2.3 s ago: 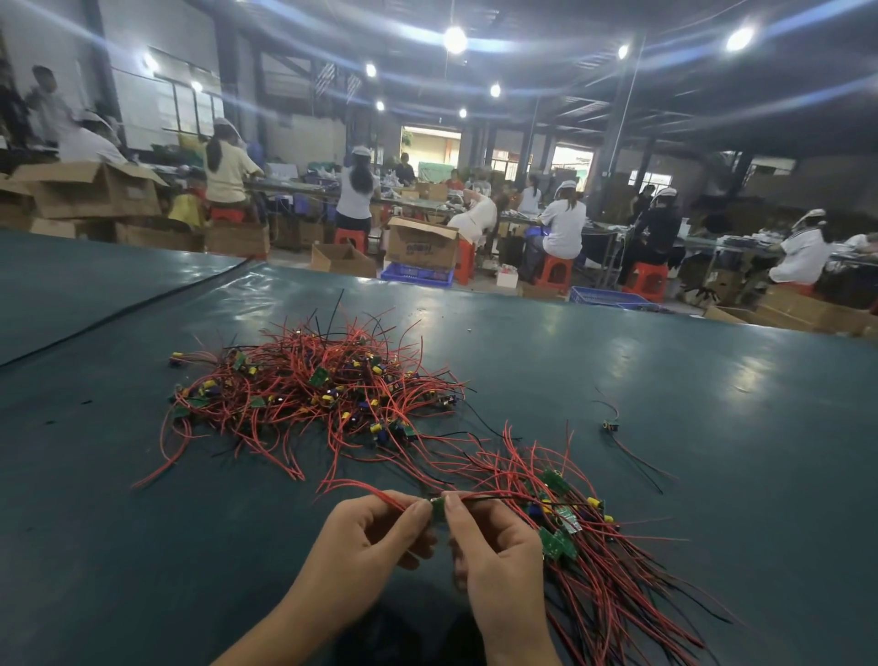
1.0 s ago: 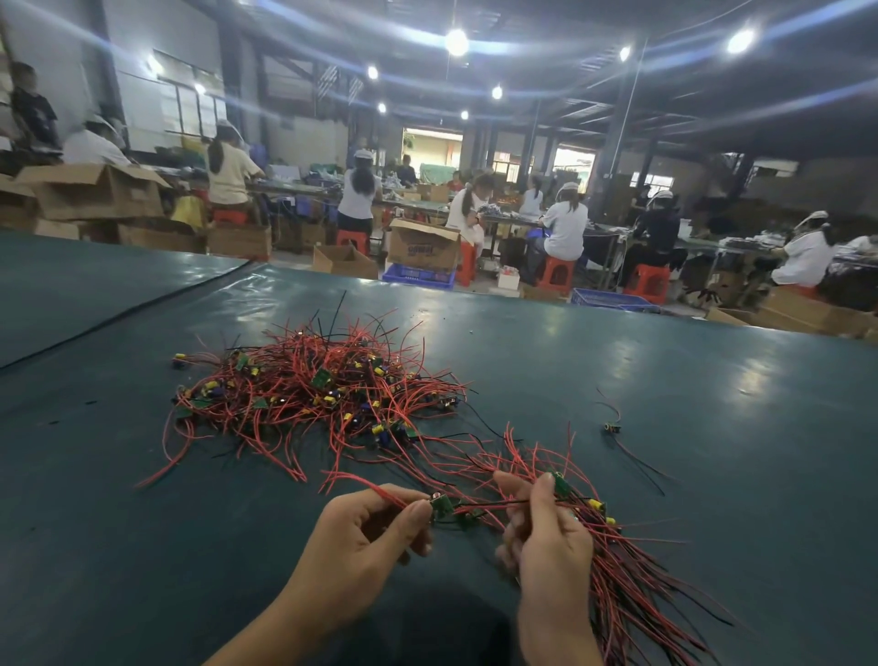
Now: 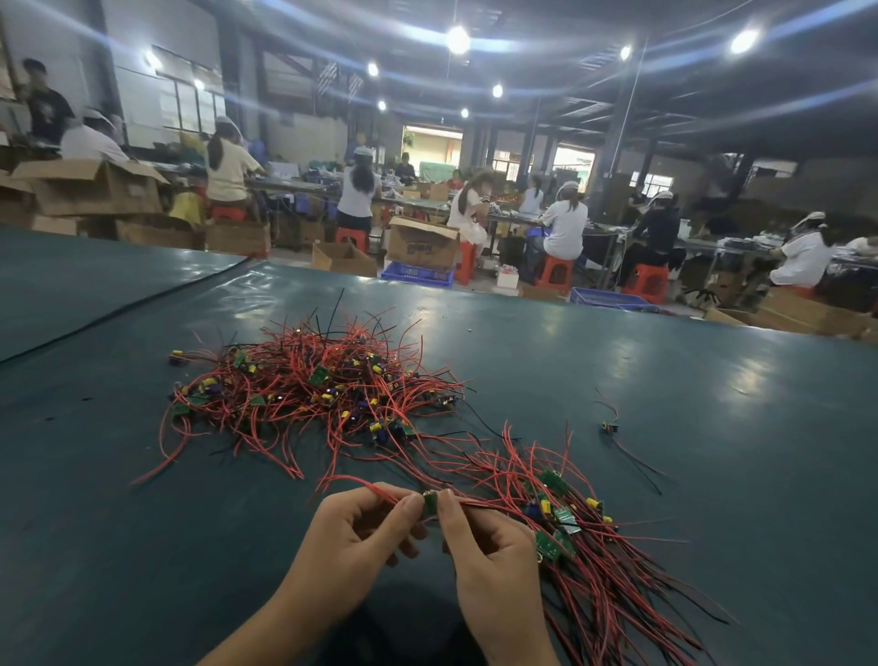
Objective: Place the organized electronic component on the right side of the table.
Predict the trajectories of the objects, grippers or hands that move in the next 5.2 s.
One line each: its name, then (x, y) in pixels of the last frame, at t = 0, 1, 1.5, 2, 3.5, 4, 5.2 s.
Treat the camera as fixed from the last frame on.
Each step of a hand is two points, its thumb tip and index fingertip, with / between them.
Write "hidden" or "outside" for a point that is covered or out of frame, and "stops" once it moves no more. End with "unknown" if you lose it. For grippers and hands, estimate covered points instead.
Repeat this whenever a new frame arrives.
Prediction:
small green circuit board with red and black wires: (429, 503) (421, 493) (435, 512) (433, 526) (528, 506) stops
wired circuit board with yellow and blue parts: hidden hidden hidden hidden hidden (397, 494) (318, 461)
small green circuit board with red and black wires: hidden hidden hidden hidden (303, 459) (351, 508) (356, 439)
left hand: (418, 503)/(428, 508) (410, 494)/(418, 509) (423, 513)/(434, 509) (425, 512)/(447, 511) (381, 497)/(399, 506) (435, 593)/(447, 605) (342, 454)/(318, 384)
right hand: (439, 493)/(416, 507) (439, 523)/(437, 513) (435, 523)/(431, 490) (460, 499)/(399, 527) (473, 482)/(447, 489) (419, 533)/(419, 513) (427, 516)/(430, 504)

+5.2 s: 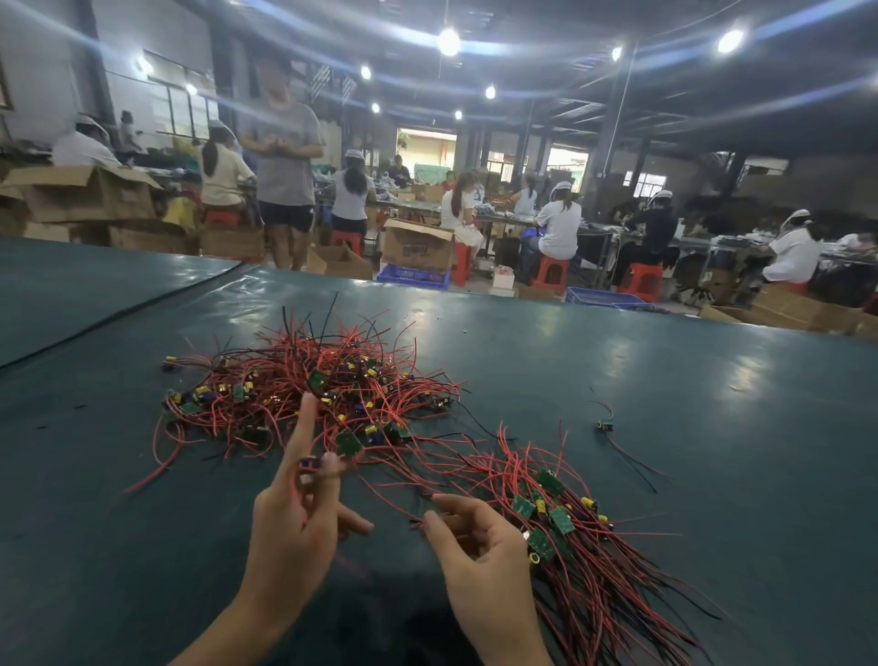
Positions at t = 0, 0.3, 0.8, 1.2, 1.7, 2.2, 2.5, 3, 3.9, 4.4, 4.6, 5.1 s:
wired circuit board with yellow and blue parts: (311, 466) (362, 507) (306, 462) (394, 516) (420, 508) (412, 518) (414, 527) (396, 523) (409, 533) (403, 528) (401, 519) (384, 473)
small green circuit board with red and black wires: (348, 444) (339, 474) (330, 493) (323, 510) stops
left hand: (335, 458)/(310, 389) (365, 517)/(398, 467) (312, 457)/(337, 424) (392, 527)/(416, 449) (395, 481)/(409, 572) (391, 492)/(402, 526) (415, 510)/(410, 556) (420, 511)/(402, 569) (436, 527)/(425, 572) (413, 503)/(403, 562) (423, 506)/(432, 537) (393, 481)/(412, 462)
right hand: (422, 519)/(425, 507) (378, 545)/(397, 497) (401, 523)/(410, 482) unknown

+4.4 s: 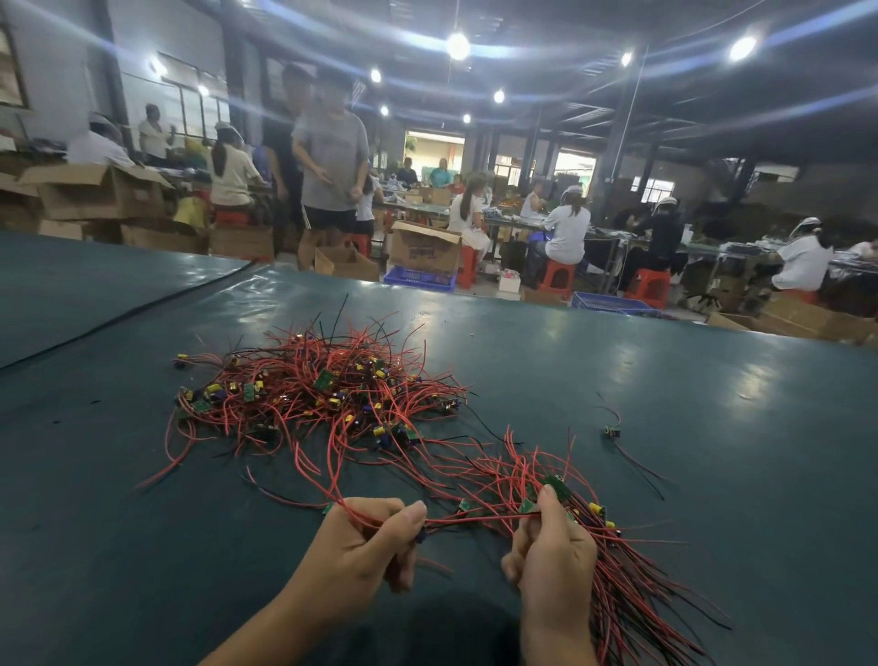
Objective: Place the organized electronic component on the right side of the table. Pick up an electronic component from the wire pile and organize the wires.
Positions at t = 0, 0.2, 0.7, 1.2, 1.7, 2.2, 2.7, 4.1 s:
wired circuit board with yellow and blue parts: (414, 530) (412, 521) (395, 475) (410, 519) (431, 556) (437, 520) (419, 520) (389, 495)
left hand: (426, 505)/(415, 564) (434, 509)/(442, 540) (405, 483)/(423, 464) (432, 525)/(431, 472) (446, 545)/(433, 476) (456, 576)/(448, 552) (419, 486)/(453, 547) (393, 469)/(370, 533)
right hand: (541, 488)/(541, 550) (551, 484)/(542, 555) (527, 476)/(511, 563) (464, 489)/(426, 561) (428, 510)/(411, 545) (443, 501)/(442, 523) (428, 510)/(421, 545) (518, 482)/(509, 559)

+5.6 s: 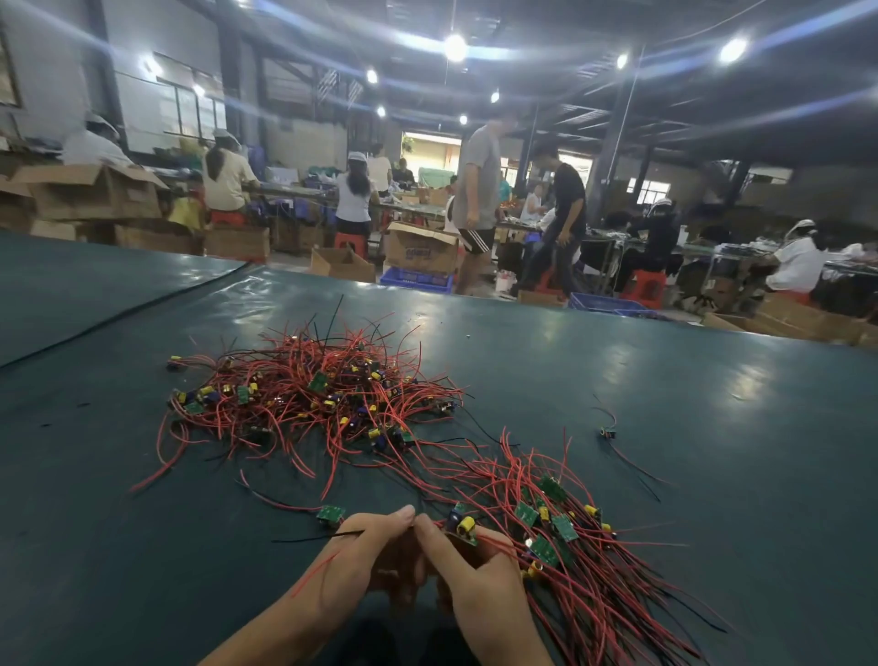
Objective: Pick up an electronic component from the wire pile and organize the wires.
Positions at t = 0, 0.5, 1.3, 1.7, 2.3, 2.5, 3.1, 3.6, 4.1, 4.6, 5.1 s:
wired circuit board with yellow and blue parts: (464, 527) (464, 523) (462, 521) (507, 525) (575, 531) stops
small green circuit board with red and black wires: (329, 515) (329, 515) hidden hidden (330, 524) (343, 527) (393, 535) (417, 512) (428, 516) (421, 530) (409, 532)
left hand: (414, 505)/(414, 551) (416, 499)/(417, 577) (402, 486)/(406, 541) (342, 450)/(353, 498) (367, 515)/(353, 507) (369, 503)/(336, 520) (418, 546)/(412, 518) (387, 488)/(426, 531) (407, 510)/(409, 521) (430, 528)/(420, 559) (424, 515)/(403, 573)
right hand: (417, 523)/(410, 565) (460, 509)/(426, 573) (440, 504)/(429, 566) (511, 481)/(499, 526) (537, 491)/(494, 494) (514, 489)/(477, 500) (426, 512)/(406, 529) (453, 498)/(427, 519) (443, 498)/(431, 509) (426, 505)/(396, 525) (501, 485)/(471, 488)

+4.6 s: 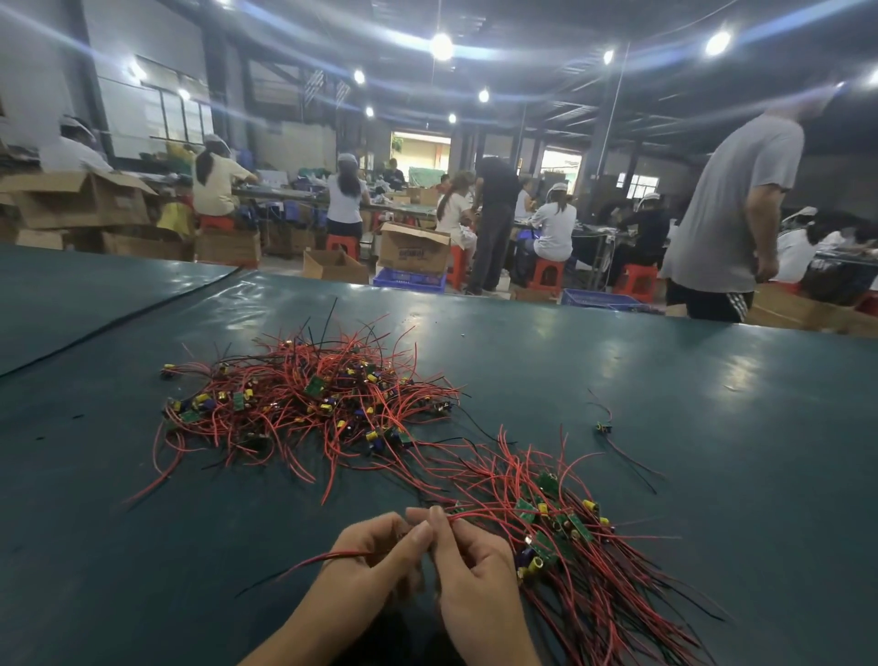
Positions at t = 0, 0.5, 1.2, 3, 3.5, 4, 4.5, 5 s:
small green circuit board with red and black wires: (423, 530) (411, 532) (410, 533) (405, 523) (400, 536) (402, 532) (404, 525) (423, 534)
left hand: (432, 528)/(422, 559) (425, 515)/(406, 573) (425, 519)/(408, 577) (428, 523)/(429, 595) (440, 525)/(413, 574) (432, 523)/(417, 567) (432, 520)/(416, 568) (431, 504)/(434, 572)
right hand: (427, 505)/(398, 525) (500, 482)/(471, 487) (531, 484)/(500, 495) (428, 506)/(406, 522) (463, 500)/(443, 507) (429, 501)/(408, 521) (488, 484)/(466, 492) (426, 504)/(381, 552)

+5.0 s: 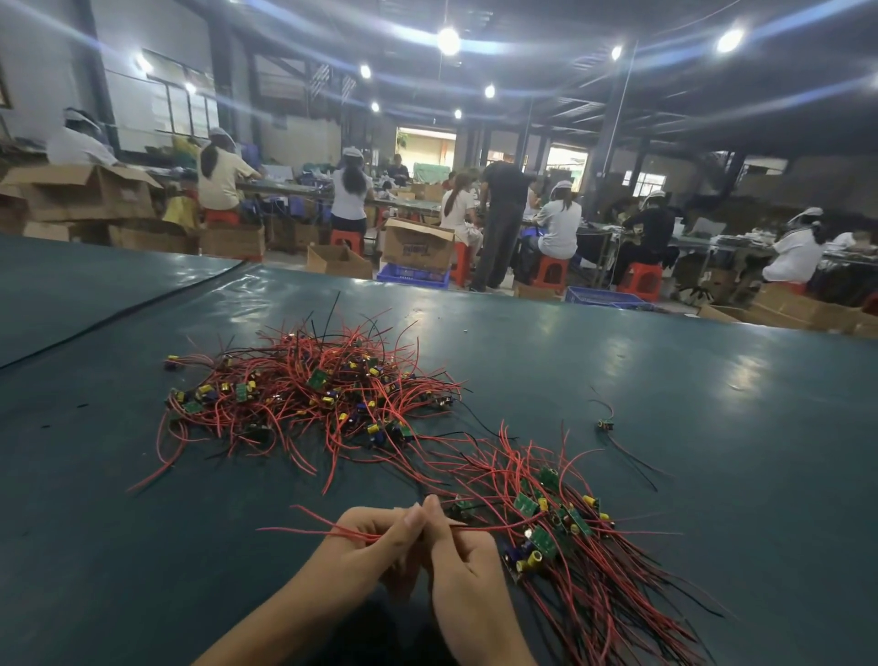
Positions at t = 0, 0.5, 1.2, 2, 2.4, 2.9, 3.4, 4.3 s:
small green circuit board with red and black wires: (423, 523) (541, 484) (568, 504) (573, 524) stops
wired circuit board with yellow transformer: hidden hidden hidden (412, 515) (393, 510) (374, 489) (413, 519) (422, 527)
left hand: (430, 495)/(433, 563) (352, 470)/(362, 476) (366, 498)/(359, 463) (453, 575)/(435, 603) (391, 489)/(402, 516) (373, 477)/(346, 474) (409, 502)/(422, 493) (428, 509)/(431, 545)
right hand: (426, 495)/(380, 541) (541, 479)/(522, 482) (553, 481)/(539, 486) (424, 524)/(417, 518) (426, 513)/(401, 510) (428, 510)/(447, 464) (428, 501)/(415, 502) (425, 501)/(410, 512)

